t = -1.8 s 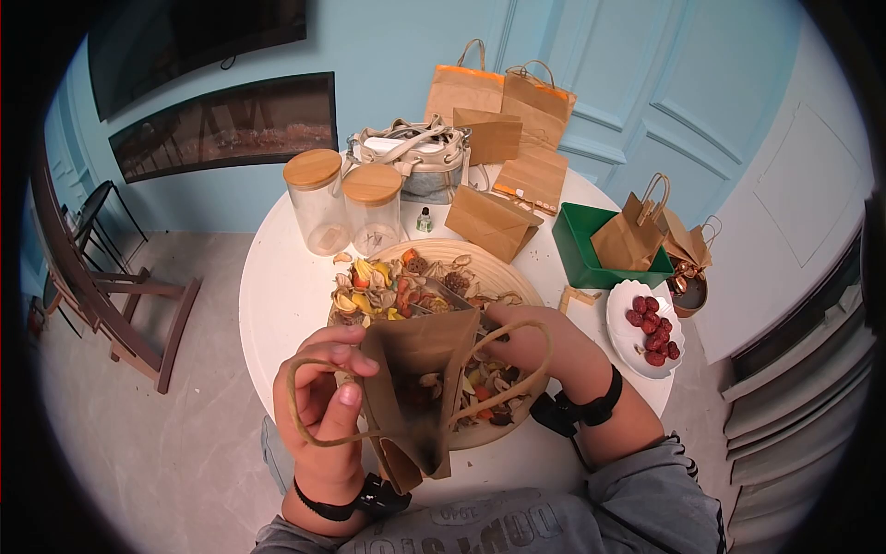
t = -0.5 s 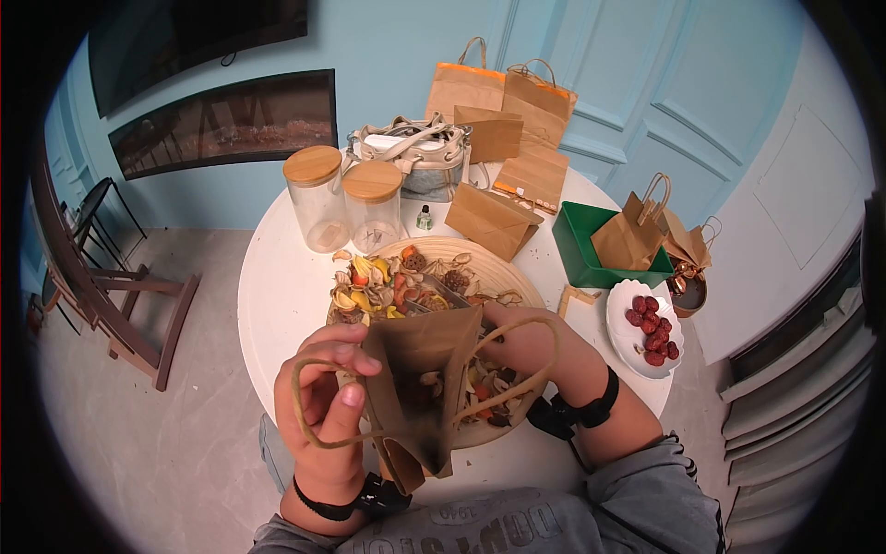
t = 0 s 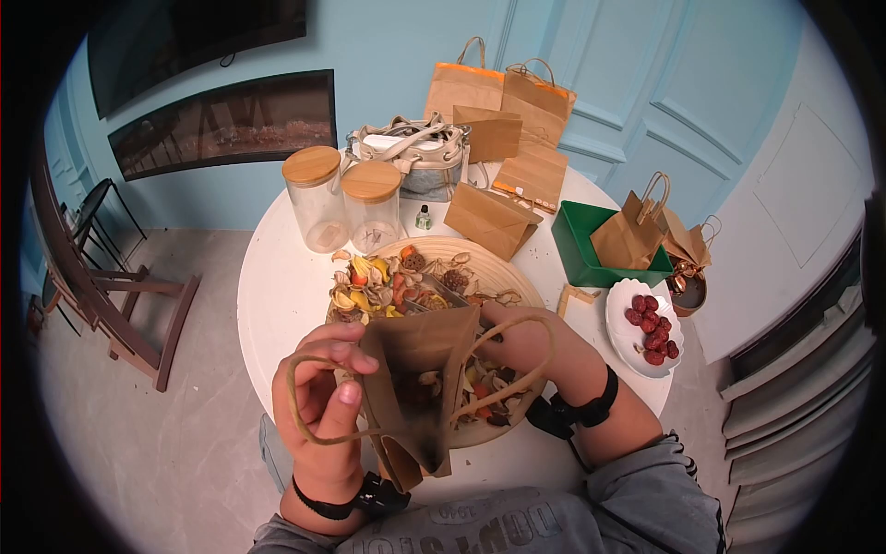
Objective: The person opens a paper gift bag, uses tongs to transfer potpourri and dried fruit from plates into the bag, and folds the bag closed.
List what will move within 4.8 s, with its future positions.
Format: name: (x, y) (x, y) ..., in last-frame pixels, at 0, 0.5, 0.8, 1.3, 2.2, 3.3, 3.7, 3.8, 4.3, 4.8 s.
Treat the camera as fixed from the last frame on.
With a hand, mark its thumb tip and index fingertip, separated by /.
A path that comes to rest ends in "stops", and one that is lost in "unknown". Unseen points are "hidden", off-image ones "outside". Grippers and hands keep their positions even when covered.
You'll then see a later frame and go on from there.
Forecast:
metal tongs: (450, 295) (449, 294) (448, 293) (445, 293) (444, 293) (445, 293) (447, 294) (450, 297) (465, 293) (479, 308)
left hand: (355, 388)/(341, 355) (354, 388)/(339, 354) (352, 385)/(338, 353) (352, 385)/(336, 350) (348, 376)/(333, 338) stops
right hand: (476, 344)/(488, 322) (476, 345)/(487, 322) (475, 346)/(485, 321) (473, 345)/(486, 324) (468, 345)/(482, 322) (469, 343)/(482, 325) (479, 340)/(488, 324) (483, 337)/(492, 322) (490, 329)/(510, 316) (497, 348)/(511, 330)

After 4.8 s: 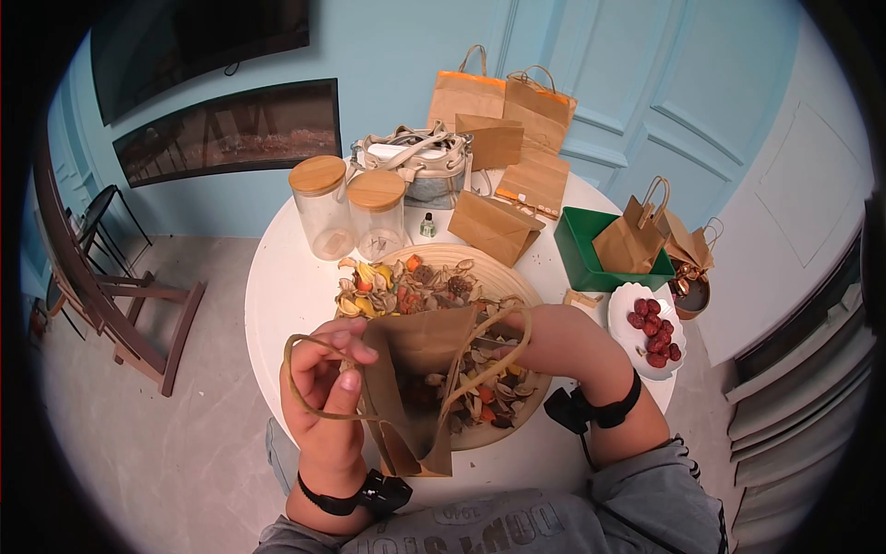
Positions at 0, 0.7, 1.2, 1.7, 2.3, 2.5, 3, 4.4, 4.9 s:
metal tongs: (482, 313) (482, 330) (481, 314) (492, 353) (478, 360) (477, 360) (477, 357) (472, 366) (471, 365)
right hand: (499, 352)/(514, 335) (499, 358)/(511, 340) (518, 340)/(532, 324) (518, 373)/(518, 347) (499, 375)/(508, 356) (497, 374)/(508, 356) (495, 372)/(506, 353) (477, 379)/(477, 354) (476, 378)/(475, 352)

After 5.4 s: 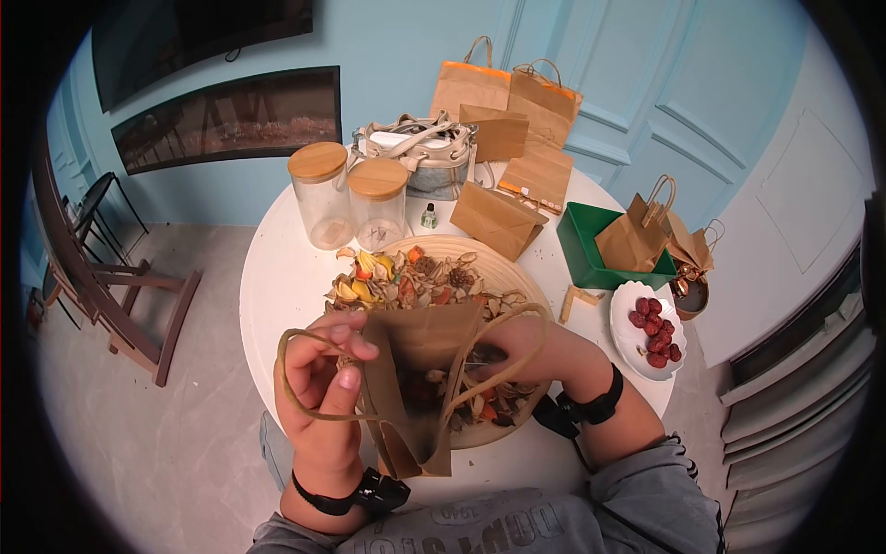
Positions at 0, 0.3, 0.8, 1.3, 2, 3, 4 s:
metal tongs: (473, 359) (473, 358) (474, 358) (474, 359) (477, 361) (480, 358) (487, 311)
right hand: (476, 376)/(474, 348) (475, 373)/(470, 345) (473, 373)/(472, 347) (471, 374)/(473, 348) (470, 373)/(466, 348) (467, 373)/(458, 344) (528, 343)/(539, 323)

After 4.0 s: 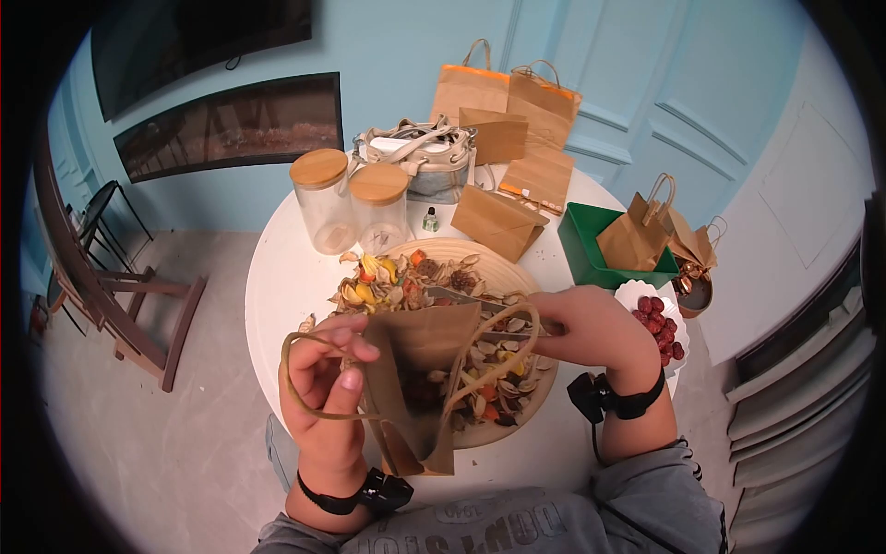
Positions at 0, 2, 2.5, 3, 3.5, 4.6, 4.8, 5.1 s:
metal tongs: (487, 313) (486, 302) (489, 305) (490, 312) (491, 322) (487, 335) stops
right hand: (527, 343)/(538, 324) (519, 329)/(530, 315) (516, 332)/(530, 316) (512, 338)/(522, 320) (507, 343)/(516, 323) (498, 351)/(499, 330) stops

